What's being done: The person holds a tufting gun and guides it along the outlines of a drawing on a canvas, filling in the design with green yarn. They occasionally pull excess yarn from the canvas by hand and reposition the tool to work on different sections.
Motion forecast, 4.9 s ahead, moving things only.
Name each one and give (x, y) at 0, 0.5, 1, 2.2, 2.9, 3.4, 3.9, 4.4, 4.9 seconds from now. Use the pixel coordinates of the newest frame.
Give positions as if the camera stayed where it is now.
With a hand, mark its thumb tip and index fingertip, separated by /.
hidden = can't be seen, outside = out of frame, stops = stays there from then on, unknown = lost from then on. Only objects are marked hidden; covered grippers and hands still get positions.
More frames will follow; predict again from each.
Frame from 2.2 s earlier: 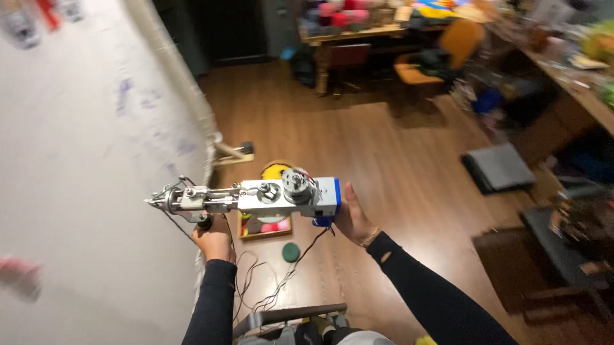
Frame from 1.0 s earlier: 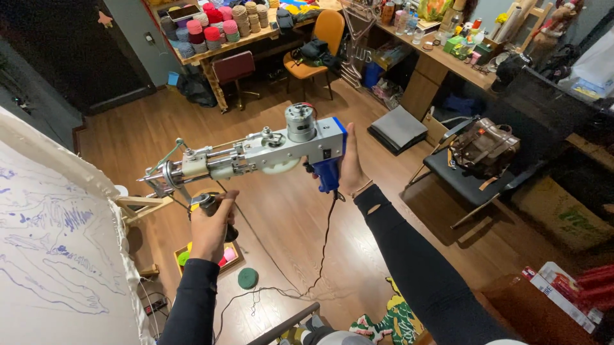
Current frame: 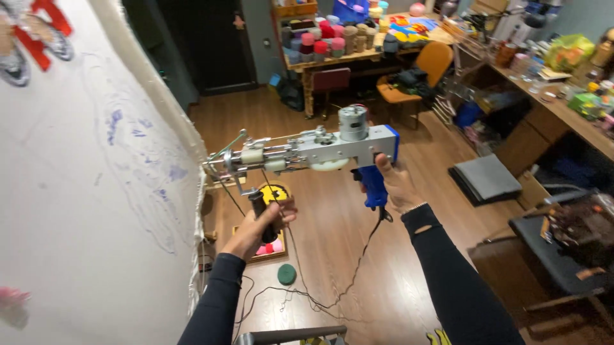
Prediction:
silver and blue tufting gun: (321, 153) (312, 161) (274, 177) (157, 247) (52, 267) outside outside outside outside
left hand: (275, 204)/(288, 200) (251, 231)/(251, 204) (207, 229)/(196, 213) (116, 340)/(131, 323) outside/(0, 342) outside outside outside unknown
right hand: (383, 159)/(365, 160) (371, 166)/(347, 169) (332, 182)/(312, 178) (210, 234)/(205, 230) (103, 240)/(110, 243) (28, 209)/(44, 215) outside outside outside

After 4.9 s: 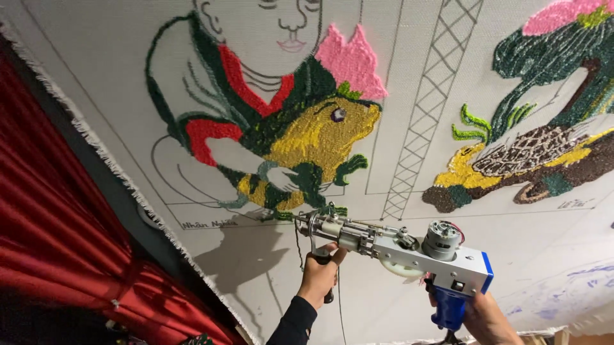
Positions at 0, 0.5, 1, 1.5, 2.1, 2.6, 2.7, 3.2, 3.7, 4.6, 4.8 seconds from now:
silver and blue tufting gun: (408, 257) (445, 281) (481, 281) (460, 300) (444, 331) (436, 317) (434, 316) (417, 307) (391, 307) (208, 270) (173, 259)
left hand: (345, 249)/(343, 247) (369, 288)/(370, 269) (345, 295)/(377, 309) (341, 295)/(363, 286) (322, 313)/(338, 314) (316, 301)/(323, 314) (315, 304)/(321, 317) (309, 300)/(312, 312) (247, 307)/(286, 298) (159, 247)/(147, 275) (131, 239)/(122, 265)
right hand: (480, 289)/(446, 268) (483, 308)/(463, 304) (531, 322)/(484, 318) outside/(468, 339) outside outside outside outside outside/(417, 344) outside outside

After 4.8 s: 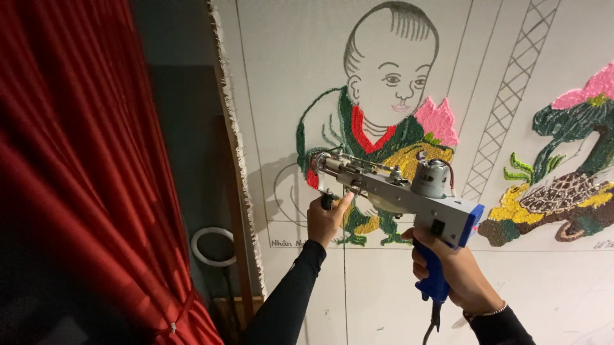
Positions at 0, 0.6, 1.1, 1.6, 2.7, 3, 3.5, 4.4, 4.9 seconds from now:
silver and blue tufting gun: (398, 196) (386, 195) (372, 197) (346, 206) (352, 204) (355, 201) (357, 198) (359, 193) (361, 189)
left hand: (350, 197)/(333, 216) (342, 194)/(323, 214) (333, 195)/(320, 213) (314, 193)/(303, 202) (311, 187)/(299, 205) (311, 185)/(301, 199) (313, 180)/(302, 197) (314, 177)/(305, 191) (315, 173)/(303, 190)
right hand: (417, 231)/(406, 239) (402, 228)/(391, 237) (372, 231)/(373, 238) (328, 253)/(342, 251) (337, 244)/(346, 250) (339, 242)/(347, 250) (341, 241)/(349, 250) (344, 235)/(354, 245) (344, 230)/(354, 240)

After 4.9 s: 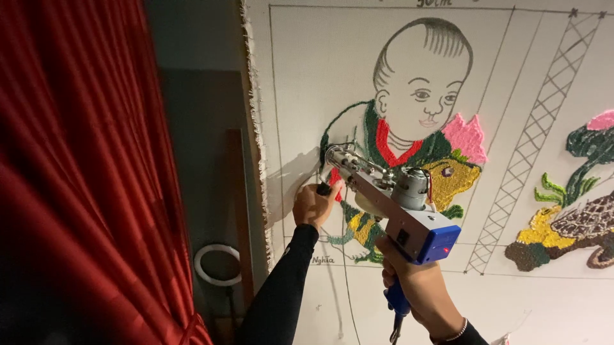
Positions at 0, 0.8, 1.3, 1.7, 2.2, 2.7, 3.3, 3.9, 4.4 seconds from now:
silver and blue tufting gun: (391, 202) (396, 195) (395, 191) (395, 190) (396, 188) (397, 187) (399, 184) (407, 189) (452, 208)
left hand: (341, 183)/(326, 200) (344, 177)/(327, 194) (342, 173)/(326, 188) (342, 169)/(329, 185) (341, 167)/(328, 183) (341, 166)/(329, 181) (340, 163)/(327, 180) (349, 171)/(342, 190) (391, 203)/(392, 207)
right hand: (379, 244)/(389, 254) (384, 237)/(392, 245) (384, 232)/(393, 240) (383, 232)/(393, 239) (384, 231)/(393, 239) (385, 230)/(393, 237) (386, 229)/(395, 237) (398, 233)/(404, 238) (469, 259)/(447, 252)

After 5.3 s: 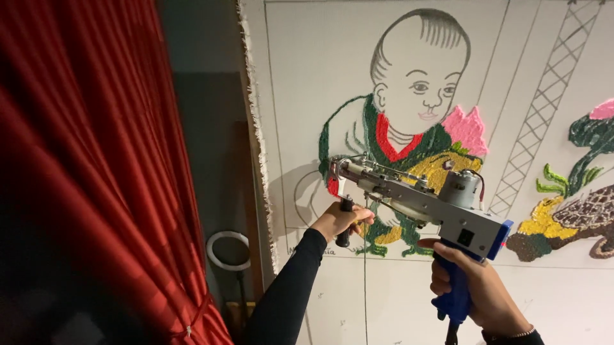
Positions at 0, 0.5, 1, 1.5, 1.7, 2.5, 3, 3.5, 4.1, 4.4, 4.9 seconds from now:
silver and blue tufting gun: (422, 204) (417, 205) (398, 202) (368, 213) (379, 211) (384, 211) (387, 206) (392, 199) (394, 192) (395, 188) (399, 180)
left hand: (368, 211)/(371, 217) (366, 211)/(368, 218) (360, 201)/(361, 206) (337, 196)/(329, 206) (338, 196)/(324, 204) (335, 188)/(315, 196) (338, 185)/(322, 196) (338, 180)/(317, 186) (339, 174)/(319, 184) (340, 170)/(320, 180) (342, 162)/(323, 175)
right hand: (440, 246)/(419, 245) (435, 246)/(414, 245) (397, 241)/(402, 250) (361, 257)/(372, 251) (366, 254)/(375, 260) (370, 247)/(379, 257) (373, 242)/(382, 255) (379, 237)/(386, 245) (380, 230)/(389, 238) (380, 226)/(389, 231) (382, 218)/(391, 224)

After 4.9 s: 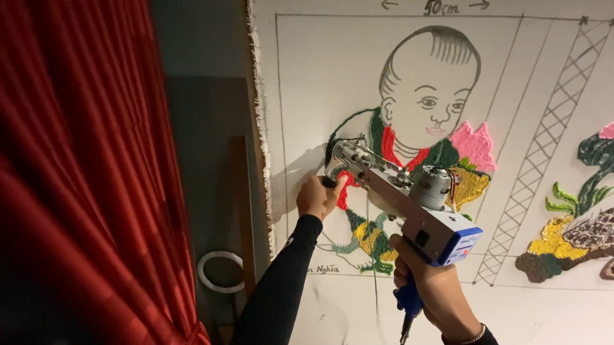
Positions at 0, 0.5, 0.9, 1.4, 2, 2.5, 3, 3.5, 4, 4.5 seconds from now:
silver and blue tufting gun: (407, 201) (404, 193) (406, 191) (429, 197) (464, 218) (464, 225) (446, 227) (440, 224) (434, 224) (420, 216)
left hand: (346, 179)/(325, 191) (345, 171)/(324, 182) (344, 169)/(319, 179) (375, 186)/(366, 194) (400, 205)/(401, 214) (397, 216)/(396, 219) (387, 236)/(384, 240) (384, 235)/(381, 239) (386, 230)/(382, 237) (376, 219)/(377, 224)
right hand: (394, 244)/(403, 250) (390, 232)/(400, 236) (392, 231)/(401, 237) (435, 244)/(419, 237) (483, 269)/(458, 256) (490, 277)/(456, 267) (470, 274)/(442, 270) (462, 268)/(437, 266) (448, 266)/(431, 267) (423, 260)/(427, 269)

